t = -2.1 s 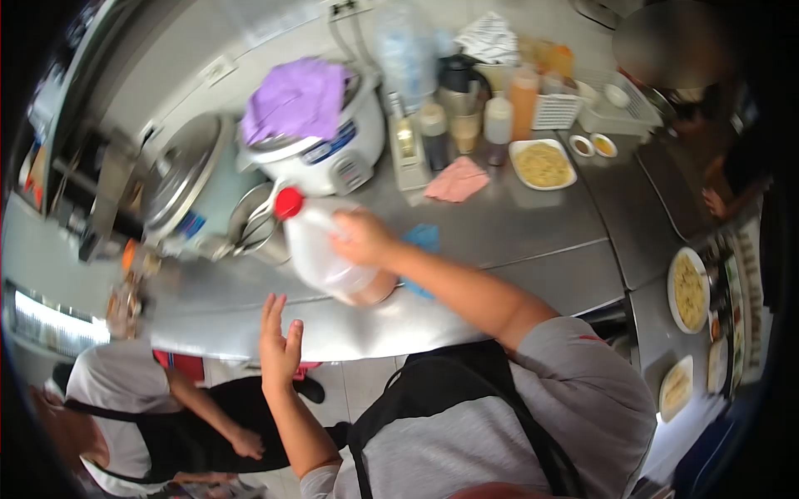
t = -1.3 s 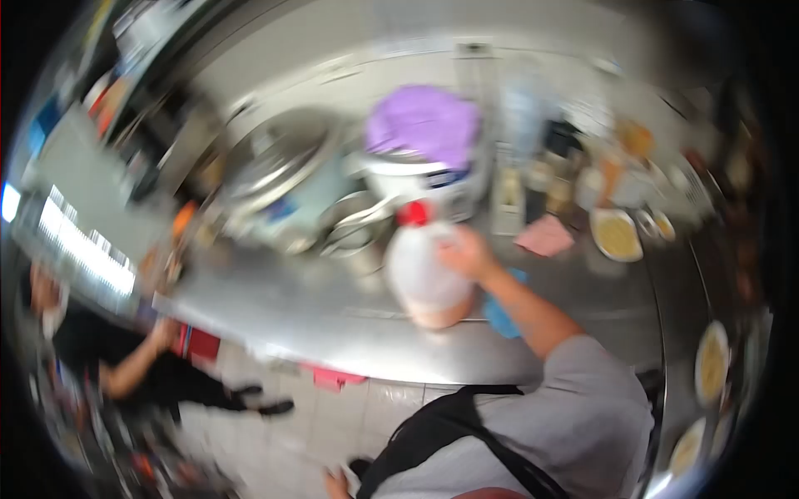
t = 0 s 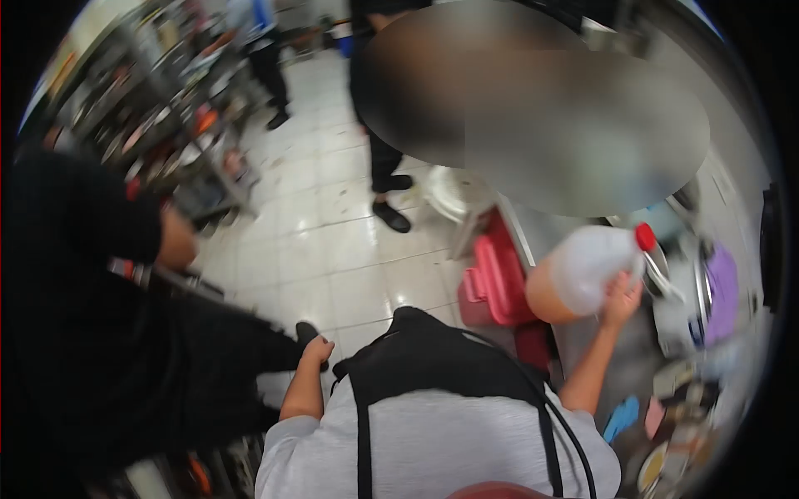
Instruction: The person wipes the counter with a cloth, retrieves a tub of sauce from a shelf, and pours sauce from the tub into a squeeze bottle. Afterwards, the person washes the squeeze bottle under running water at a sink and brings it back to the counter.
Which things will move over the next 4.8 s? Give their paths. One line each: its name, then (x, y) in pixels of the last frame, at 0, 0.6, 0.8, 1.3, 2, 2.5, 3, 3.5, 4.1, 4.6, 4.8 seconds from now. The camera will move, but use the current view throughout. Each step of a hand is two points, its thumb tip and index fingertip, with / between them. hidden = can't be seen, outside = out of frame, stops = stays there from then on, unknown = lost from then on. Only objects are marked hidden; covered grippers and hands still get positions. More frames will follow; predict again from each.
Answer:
translucent plastic jug with red cap: (584, 271) (434, 165) (382, 161) (288, 184) (204, 212) (193, 210) (208, 192) (216, 186) hidden hidden hidden
left hand: (332, 344)/(325, 344) (264, 199)/(260, 190) (223, 177)/(217, 174) (191, 231)/(185, 233) (210, 331)/(209, 338) (299, 297)/(306, 307) (272, 288)/(280, 291) (291, 279)/(298, 287) (422, 289)/(445, 291) (524, 405)/(535, 407) (580, 423)/(585, 420)
right hand: (621, 272)/(624, 270) (445, 130)/(451, 136) (370, 166)/(377, 165) (287, 179)/(293, 178) (186, 198)/(202, 207) (195, 217)/(200, 211) (206, 198)/(211, 190) (231, 214)/(232, 212) (250, 299)/(250, 308) (283, 399)/(285, 401) (319, 473)/(316, 473)

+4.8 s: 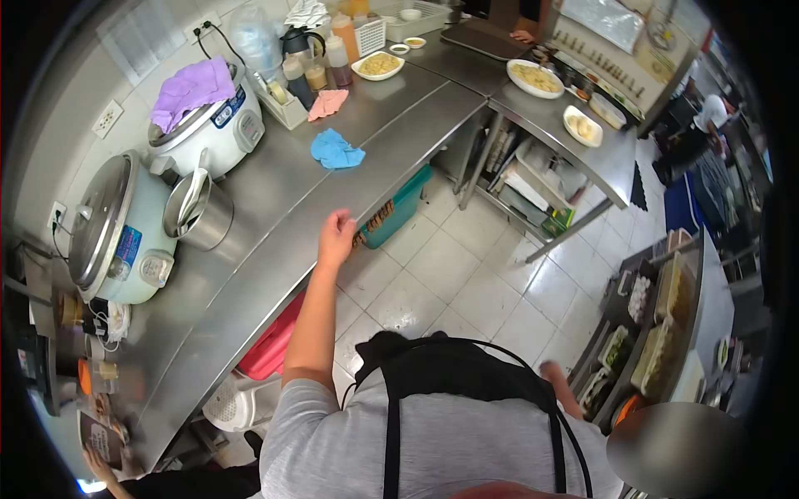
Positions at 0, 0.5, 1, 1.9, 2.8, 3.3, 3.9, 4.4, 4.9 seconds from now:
blue cleaning cloth: (336, 150) (333, 140) (324, 130) (311, 181) (620, 155) (603, 134) (614, 139) stops
left hand: (351, 221)/(347, 213) (334, 146)/(329, 139) (322, 136)/(313, 131) (327, 182)/(318, 177) (569, 123)/(564, 127) (568, 112)/(570, 115) (569, 116)/(569, 117) (576, 112)/(571, 115) (576, 115)/(571, 118)
right hand: (539, 369)/(541, 369) (514, 246)/(515, 241) (529, 248)/(533, 247) (554, 232)/(554, 230) (627, 144)/(624, 149) (596, 116)/(595, 120) (593, 123)/(593, 123) (597, 128)/(599, 129) (589, 120)/(589, 121)

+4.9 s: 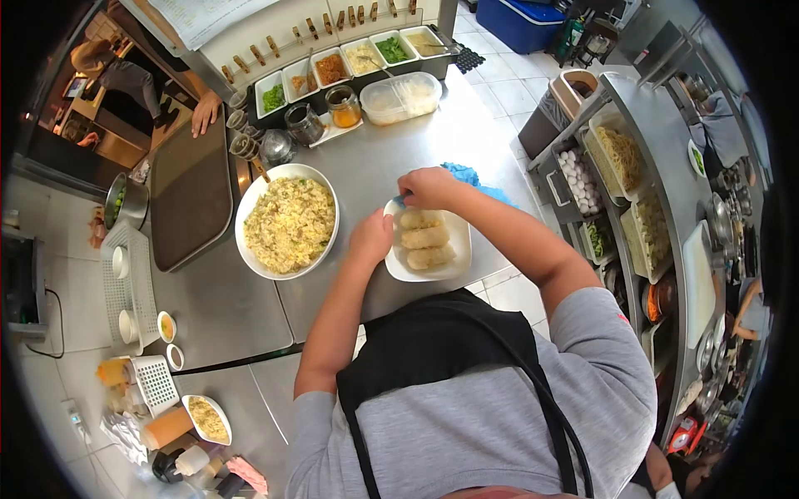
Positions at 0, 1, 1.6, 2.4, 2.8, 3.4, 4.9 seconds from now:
blue cleaning cloth: (467, 181) (481, 213) (473, 197) (389, 183) (391, 184) (398, 179) (392, 179)
square white plate of spring rolls: (427, 240) (427, 230) (429, 221) (156, 196) (175, 174) stops
left hand: (389, 215)/(383, 220) (385, 230)/(383, 220) (391, 248)/(385, 223) (155, 224)/(150, 214) (177, 195)/(167, 197) (143, 247)/(132, 252) unknown
right hand: (412, 200)/(410, 195) (479, 202)/(482, 201) (457, 187)/(442, 184) (392, 181)/(384, 173) stops

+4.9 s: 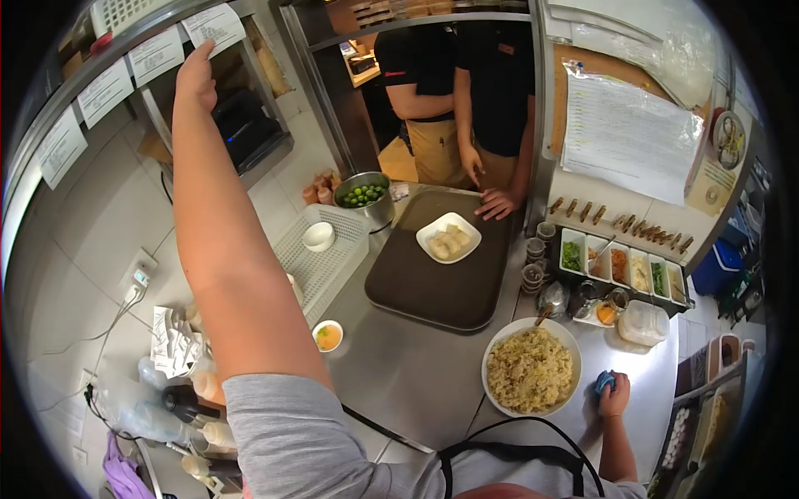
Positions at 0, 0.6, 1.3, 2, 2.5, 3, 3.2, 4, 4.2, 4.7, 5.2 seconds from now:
blue cleaning cloth: (604, 383) (626, 374) (633, 378) stops
white paper order ticket: (213, 29) (553, 274) (595, 427) (593, 429) (499, 321) (207, 74) (209, 63) (217, 29) (214, 37) stops
left hand: (215, 38)/(212, 45) (538, 332)/(540, 298) (583, 443)/(588, 422) (582, 447)/(587, 429) (474, 343)/(491, 321) (177, 83)/(182, 61) (177, 58)/(184, 39) (206, 35)/(190, 30) (282, 75)/(244, 71) unknown
right hand: (610, 386)/(613, 376) (632, 376)/(638, 362) (601, 431)/(610, 407) (622, 421)/(620, 417) (629, 418)/(632, 410) (628, 418)/(631, 410) (627, 417)/(631, 409) (629, 415)/(635, 407) (629, 416)/(636, 407) (631, 419)/(636, 412) (646, 463)/(648, 458)

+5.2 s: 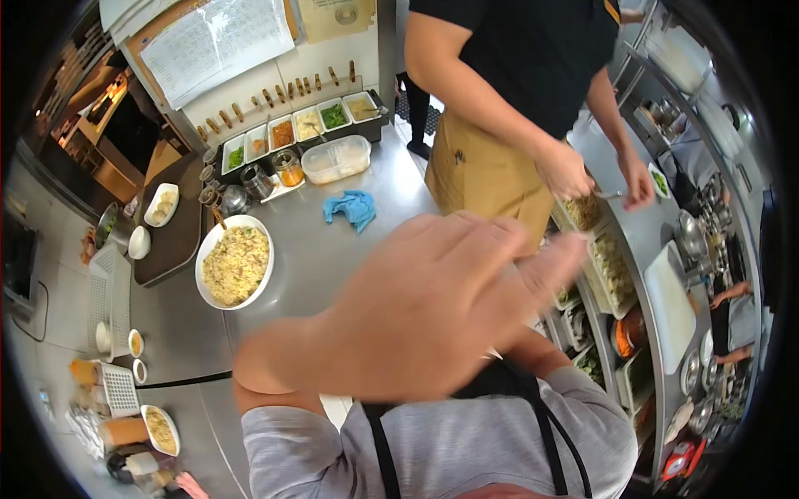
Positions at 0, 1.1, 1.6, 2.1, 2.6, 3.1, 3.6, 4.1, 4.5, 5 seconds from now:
left hand: (506, 305)/(544, 257) (337, 257)/(336, 246) (338, 258)/(339, 250) stops

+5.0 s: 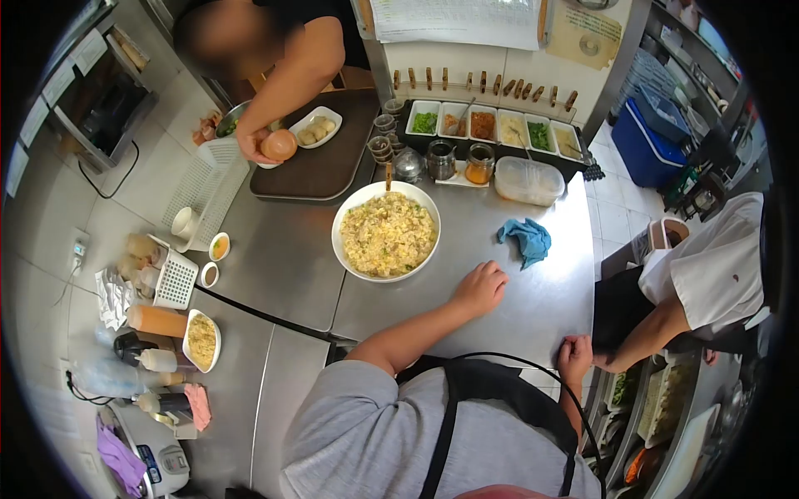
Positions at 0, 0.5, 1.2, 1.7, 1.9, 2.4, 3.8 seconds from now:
orange sauce squeeze bottle with orange cap: (277, 146) (277, 146) (277, 146) (277, 146) (277, 146) (277, 146) (136, 244)
left hand: (501, 286)/(504, 282) (502, 285)/(504, 281) (501, 286)/(503, 282) (503, 284)/(501, 282) (491, 257)/(491, 245) (274, 125)/(246, 94) (143, 231)/(124, 245)
right hand: (571, 343)/(570, 341) (571, 343)/(570, 342) (570, 343)/(569, 341) (545, 304)/(544, 301) (539, 299)/(539, 297) (541, 288)/(542, 289) (521, 259)/(519, 262)

